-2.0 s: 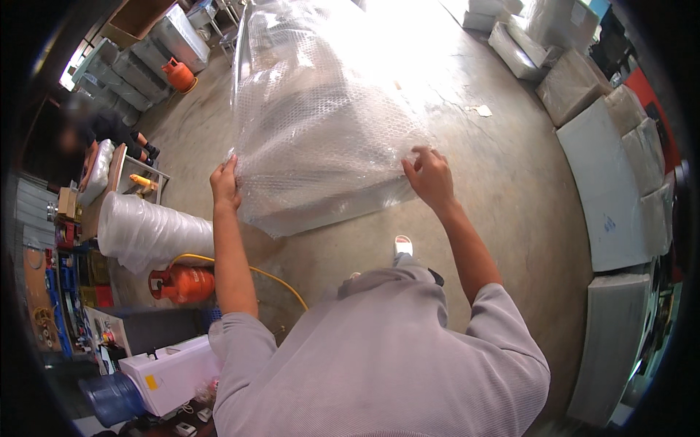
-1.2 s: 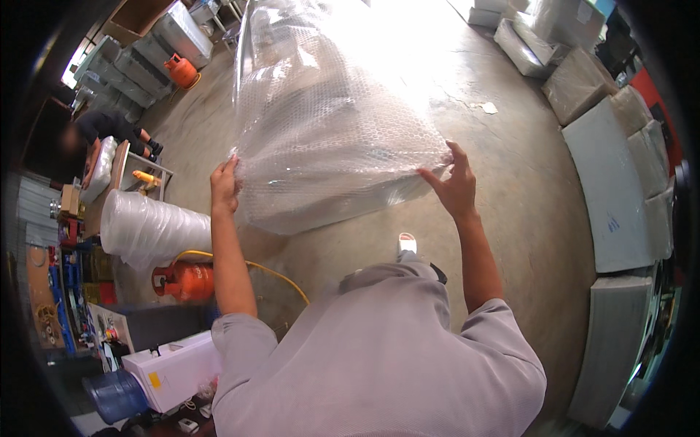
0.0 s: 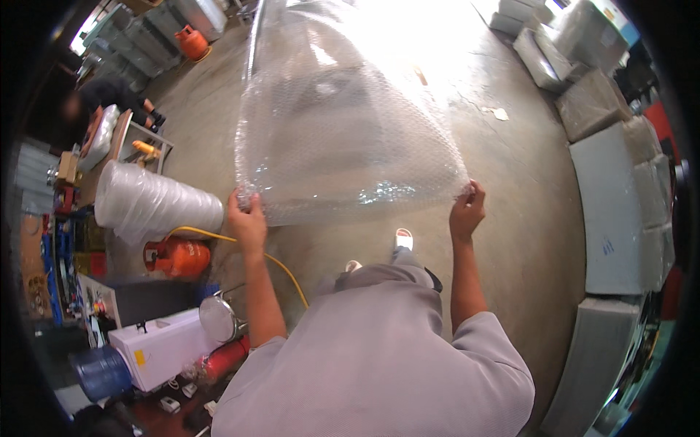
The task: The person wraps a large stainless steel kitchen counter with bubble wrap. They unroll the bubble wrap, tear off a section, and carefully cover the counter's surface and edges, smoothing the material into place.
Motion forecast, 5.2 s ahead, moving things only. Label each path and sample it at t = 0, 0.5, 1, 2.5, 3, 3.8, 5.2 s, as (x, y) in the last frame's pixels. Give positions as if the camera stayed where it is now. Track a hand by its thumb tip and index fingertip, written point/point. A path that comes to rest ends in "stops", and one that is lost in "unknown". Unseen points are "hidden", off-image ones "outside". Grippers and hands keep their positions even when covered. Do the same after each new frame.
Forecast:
clear bubble wrap sheet: (334, 76) (337, 74) (349, 53) (262, 121) (262, 121) (262, 121) outside
left hand: (254, 193)/(243, 187) (263, 212)/(245, 206) (315, 189)/(280, 181) outside outside outside outside
right hand: (467, 190)/(473, 182) (460, 202)/(466, 192) (503, 186)/(504, 179) (441, 25)/(440, 29) outside outside outside

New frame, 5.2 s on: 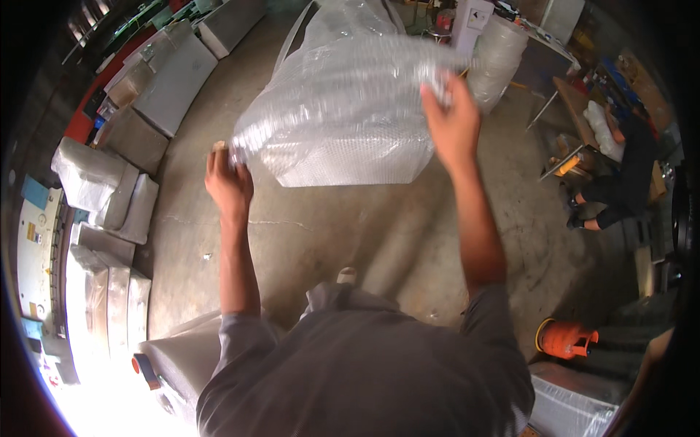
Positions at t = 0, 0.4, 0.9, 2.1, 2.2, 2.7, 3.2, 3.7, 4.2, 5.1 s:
clear bubble wrap sheet: (345, 82) (351, 102) (344, 96) (362, 60) (367, 53) (368, 30) (360, 32) (348, 53) (352, 52) (353, 30)
left hand: (233, 158)/(229, 146) (264, 211)/(260, 189) (276, 172)/(280, 171) (301, 135)/(282, 132) (303, 119)/(280, 125) (339, 48)/(322, 48) (298, 53)/(288, 52) (280, 67)/(278, 74) (280, 78)/(278, 84) (325, 15)/(323, 17)
right hand: (422, 86)/(437, 70) (401, 219)/(408, 207) (415, 171)/(415, 176) (440, 206)/(438, 213) (459, 197)/(459, 202) (477, 100)/(476, 107) (437, 31)/(438, 36) outside outside outside

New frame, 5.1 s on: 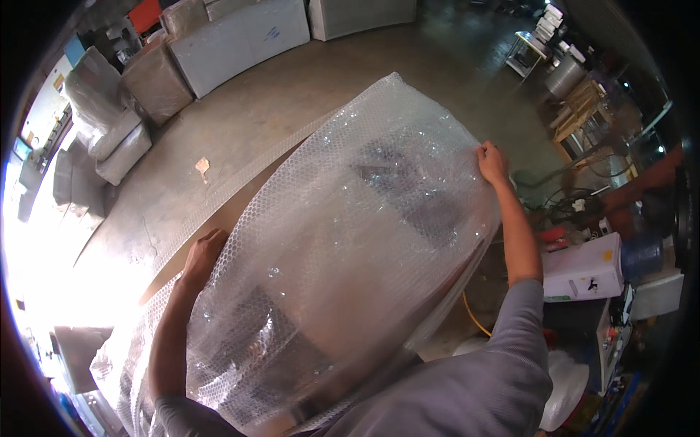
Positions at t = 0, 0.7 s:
clear bubble wrap sheet: (323, 257) (308, 268)
left hand: (228, 245)/(226, 241) (221, 222)/(217, 226)
right hand: (477, 149)/(484, 149) (495, 149)/(502, 158)

